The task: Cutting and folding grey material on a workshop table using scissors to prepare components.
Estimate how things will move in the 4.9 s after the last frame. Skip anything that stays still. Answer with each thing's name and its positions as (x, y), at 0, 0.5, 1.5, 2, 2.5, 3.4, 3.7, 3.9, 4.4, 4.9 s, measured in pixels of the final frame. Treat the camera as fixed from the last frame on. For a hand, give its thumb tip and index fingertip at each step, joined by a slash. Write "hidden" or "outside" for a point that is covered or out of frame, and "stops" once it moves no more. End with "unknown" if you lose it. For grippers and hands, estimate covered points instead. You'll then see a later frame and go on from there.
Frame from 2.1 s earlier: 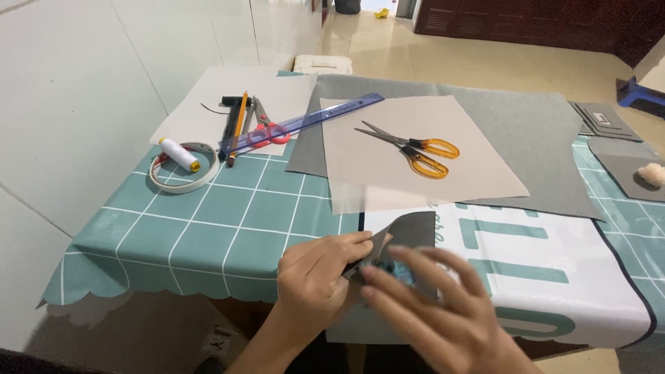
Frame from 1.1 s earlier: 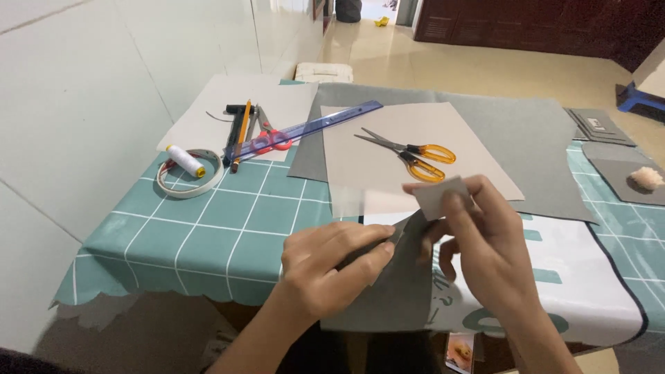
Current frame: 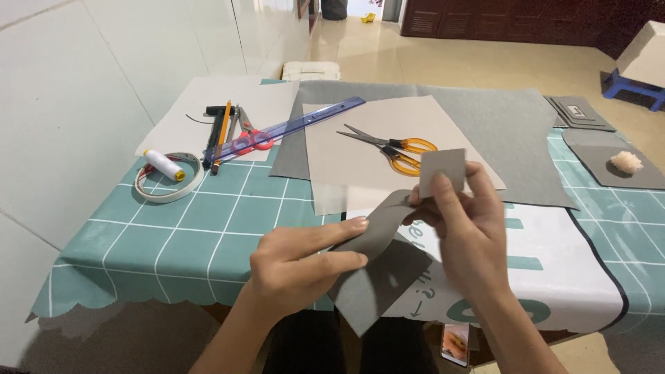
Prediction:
dark grey rectangular sheet of material: (382, 262) (370, 275) (365, 271) (367, 265) (374, 257) (363, 267) (363, 269) (367, 261) (368, 266) (374, 269)
small folded sandpaper, grey with blue backing: (442, 172) (384, 235) (386, 235) (396, 241) (363, 295) (391, 242) (400, 231) (380, 278) (424, 220) (405, 225)
left hand: (346, 252)/(360, 260) (360, 256)/(365, 249) (360, 246)/(351, 244) (359, 248)/(352, 245) (354, 248)/(350, 243) (354, 245)/(350, 242) (354, 246)/(348, 243) (350, 248)/(348, 245) (350, 249)/(347, 247) (359, 257)/(362, 257)
right hand: (442, 177)/(435, 174) (396, 256)/(386, 250) (392, 263)/(387, 257) (417, 263)/(410, 256) (396, 332)/(366, 321) (398, 294)/(385, 276) (409, 289)/(378, 264) (407, 296)/(372, 280) (438, 241)/(424, 233) (411, 231)/(407, 231)

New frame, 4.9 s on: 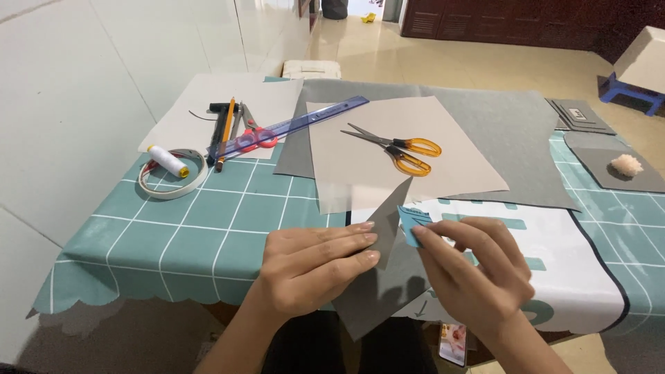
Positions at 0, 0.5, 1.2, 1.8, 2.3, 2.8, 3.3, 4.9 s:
dark grey rectangular sheet of material: (387, 268) (384, 271) (377, 265) (385, 259) (385, 253) (380, 272) (376, 271) (384, 265)
small folded sandpaper, grey with blue backing: (416, 225) (401, 240) (388, 270) (388, 305) (381, 284) (407, 262) (399, 261) (385, 258)
left hand: (372, 257)/(374, 257) (370, 261)/(374, 257) (371, 260)/(374, 259) (368, 260)/(372, 256) (370, 257)/(372, 256) (369, 260)/(370, 258) (367, 257)/(363, 257) (361, 248)/(356, 252)
right hand: (421, 231)/(417, 231) (423, 253)/(401, 238) (424, 303)/(389, 272) (390, 303)/(379, 299) (392, 293)/(383, 288) (408, 293)/(394, 283) (401, 269)/(387, 283) (419, 279)/(402, 267)

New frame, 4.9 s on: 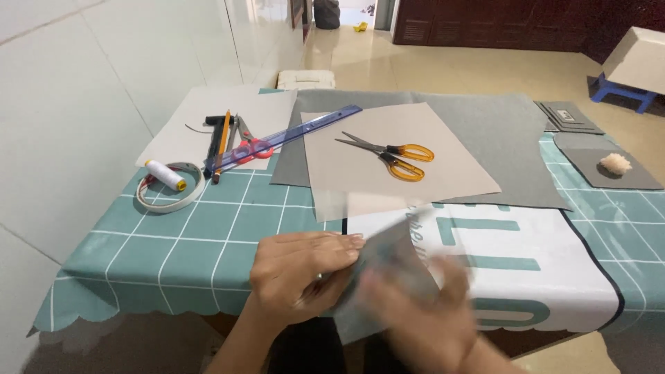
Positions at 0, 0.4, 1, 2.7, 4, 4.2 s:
dark grey rectangular sheet of material: (379, 268) (387, 266) (393, 266) (393, 287) (392, 285) (401, 281)
small folded sandpaper, grey with blue backing: (382, 262) (360, 314) (348, 326) (370, 239) (383, 234) (450, 195)
left hand: (357, 252)/(352, 256) (355, 257)/(352, 255) (361, 260)/(355, 259) (389, 241)/(384, 232) (385, 246)/(386, 244) (391, 246)/(386, 232)
right hand: (417, 282)/(400, 271) (376, 322)/(368, 311) (361, 309)/(373, 283) (420, 256)/(393, 233) (437, 250)/(400, 226) (472, 208)/(460, 194)

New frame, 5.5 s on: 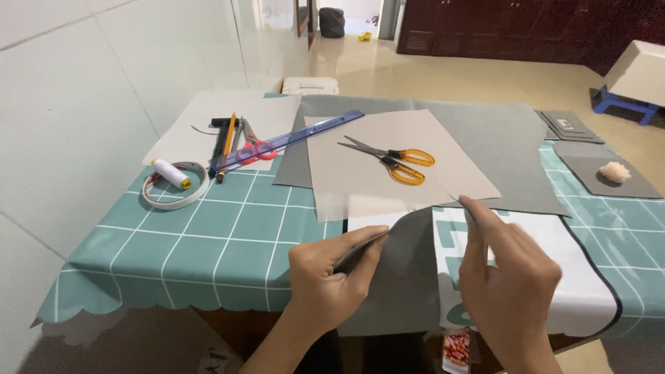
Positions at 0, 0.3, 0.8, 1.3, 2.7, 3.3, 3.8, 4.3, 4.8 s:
dark grey rectangular sheet of material: (395, 272) (396, 283) (384, 292) (399, 289) (387, 295) (390, 292) (386, 296) (387, 286) (381, 288)
small folded sandpaper, grey with blue backing: (462, 206) (446, 202) (405, 262) (430, 232) (399, 266) (422, 251) (430, 223) (440, 224) (380, 291)
left hand: (379, 244)/(381, 231) (396, 250)/(399, 238) (378, 269)/(387, 246) (376, 273)/(385, 255) (381, 279)/(384, 256) (376, 270)/(381, 255) (370, 265)/(373, 252) (368, 267)/(373, 254) (374, 273)/(375, 254)
right hand: (473, 225)/(459, 201) (446, 209)/(431, 205) (429, 273)/(415, 255) (458, 252)/(442, 233) (430, 255)/(418, 240) (463, 234)/(433, 227) (447, 224)/(434, 211) (462, 222)/(440, 206) (425, 266)/(398, 249)

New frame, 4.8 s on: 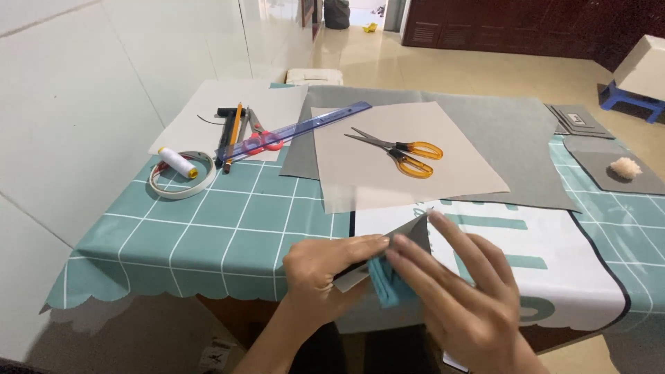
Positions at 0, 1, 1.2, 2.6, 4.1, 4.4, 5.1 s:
dark grey rectangular sheet of material: (390, 278) (404, 268) (403, 267) (426, 292) (387, 259) (383, 259) (396, 251)
small folded sandpaper, grey with blue backing: (389, 280) (466, 218) (452, 233) (498, 224) (391, 194) (381, 201) (415, 190)
left hand: (383, 263)/(384, 244) (385, 254)/(392, 241) (382, 251)/(391, 237) (411, 230)/(398, 226) (374, 218)/(373, 200) (367, 217)/(374, 198) (366, 220)/(368, 202)
right hand: (435, 256)/(408, 239) (463, 222)/(466, 213) (444, 238)/(456, 248) (497, 235)/(482, 254) (419, 221)/(398, 189) (400, 227)/(380, 200) (449, 225)/(420, 186)

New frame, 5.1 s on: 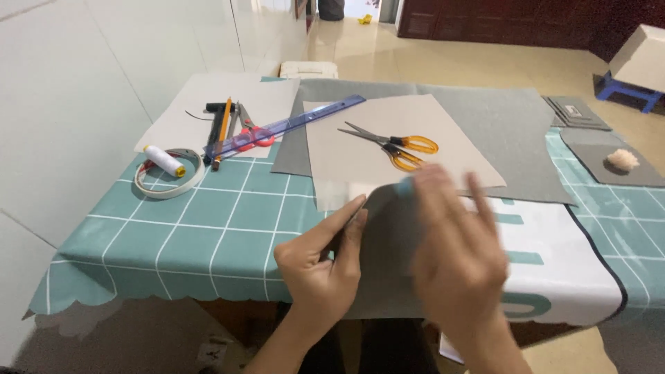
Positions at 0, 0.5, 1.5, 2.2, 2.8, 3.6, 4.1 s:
dark grey rectangular sheet of material: (388, 251) (372, 262) (375, 260) (382, 272) (436, 246) (408, 252) (392, 250)
small folded sandpaper, grey with blue backing: (407, 188) (357, 214) (370, 209) (415, 161) (521, 148) (453, 197) (376, 216)
left hand: (357, 219)/(358, 200) (345, 221)/(355, 202) (354, 222)/(358, 208) (389, 218)/(386, 234) (396, 235)/(386, 245) (380, 235)/(386, 217) (374, 237)/(377, 243)
right hand: (442, 225)/(412, 183) (394, 238)/(366, 202) (414, 238)/(386, 194) (433, 178)/(428, 178) (523, 153)/(506, 167) (480, 209)/(461, 198) (407, 256)/(378, 225)

